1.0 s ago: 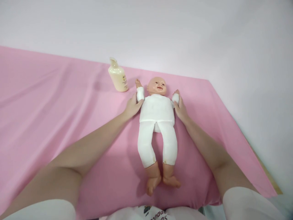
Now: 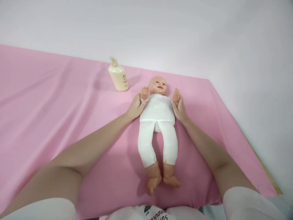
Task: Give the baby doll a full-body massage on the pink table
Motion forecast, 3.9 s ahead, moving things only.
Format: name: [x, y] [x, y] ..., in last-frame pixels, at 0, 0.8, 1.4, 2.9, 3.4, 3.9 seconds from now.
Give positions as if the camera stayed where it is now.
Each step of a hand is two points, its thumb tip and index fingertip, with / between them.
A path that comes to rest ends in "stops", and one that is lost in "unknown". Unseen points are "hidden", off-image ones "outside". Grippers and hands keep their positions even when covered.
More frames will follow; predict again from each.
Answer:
left hand: [147, 99]/[147, 96] [146, 100]/[142, 90] [149, 104]/[144, 89] [144, 99]/[141, 89] [144, 100]/[141, 93] unknown
right hand: [172, 102]/[175, 91] [173, 102]/[179, 92] [171, 104]/[182, 91] [171, 101]/[180, 92] [172, 102]/[179, 92] [173, 101]/[186, 90]

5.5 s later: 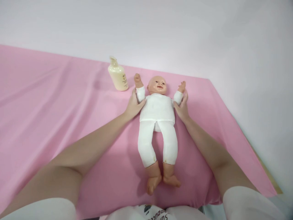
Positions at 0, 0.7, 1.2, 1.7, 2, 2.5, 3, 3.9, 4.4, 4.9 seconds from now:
right hand: [173, 100]/[186, 88] [172, 103]/[174, 92] [173, 101]/[180, 89] [172, 101]/[180, 90] [173, 101]/[183, 90] [172, 103]/[176, 91] [172, 102]/[174, 94] [174, 102]/[179, 94] [193, 100]/[200, 97] [181, 116]/[191, 106]

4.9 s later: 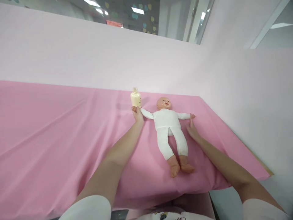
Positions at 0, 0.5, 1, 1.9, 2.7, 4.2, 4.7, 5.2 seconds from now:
right hand: [185, 123]/[190, 116] [182, 153]/[186, 138] [186, 150]/[179, 152] [192, 138]/[176, 145] [189, 125]/[180, 130] [202, 137]/[189, 141] [184, 126]/[178, 129] [197, 139]/[186, 143]

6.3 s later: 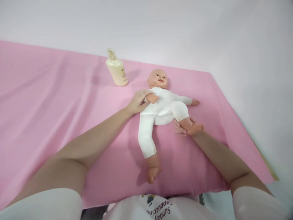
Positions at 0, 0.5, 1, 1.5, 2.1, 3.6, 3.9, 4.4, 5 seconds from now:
left hand: [153, 103]/[153, 95] [145, 94]/[140, 83] [131, 83]/[126, 81] [130, 82]/[131, 81] [152, 105]/[154, 96] [143, 89]/[138, 86] [154, 105]/[152, 96] [134, 83]/[132, 83] [136, 85]/[131, 85]
right hand: [192, 118]/[179, 126] [186, 138]/[170, 141] [184, 152]/[166, 149] [188, 143]/[171, 146] [175, 115]/[168, 120] [196, 131]/[176, 135] [179, 110]/[169, 116] [188, 130]/[167, 135] [194, 151]/[174, 146]

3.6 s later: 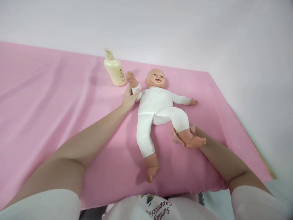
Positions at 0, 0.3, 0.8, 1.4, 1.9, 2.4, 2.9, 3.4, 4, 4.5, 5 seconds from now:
left hand: [141, 89]/[137, 86] [152, 105]/[151, 96] [132, 83]/[131, 83] [134, 85]/[129, 85] [147, 101]/[152, 96] [145, 94]/[143, 88] [130, 84]/[127, 84] [137, 88]/[135, 86] [152, 103]/[154, 95] [138, 88]/[134, 86] [117, 80]/[125, 82]
right hand: [195, 131]/[175, 135] [177, 110]/[168, 116] [187, 129]/[166, 135] [193, 150]/[173, 146] [184, 114]/[171, 117] [181, 120]/[166, 122] [184, 148]/[168, 145] [190, 139]/[171, 141] [174, 110]/[166, 116] [182, 139]/[164, 140] [175, 142]/[162, 142]

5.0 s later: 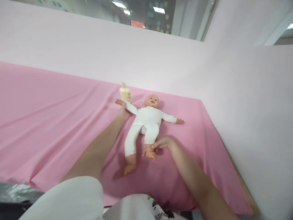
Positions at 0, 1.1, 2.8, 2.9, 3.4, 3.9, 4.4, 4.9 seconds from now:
left hand: [125, 101]/[130, 102] [136, 109]/[136, 106] unknown
right hand: [153, 150]/[144, 150] [158, 139]/[151, 141] [158, 144]/[147, 146] [159, 149]/[148, 151] [156, 151]/[146, 151] [162, 132]/[156, 136] [155, 136]/[148, 138] [157, 161]/[146, 158]

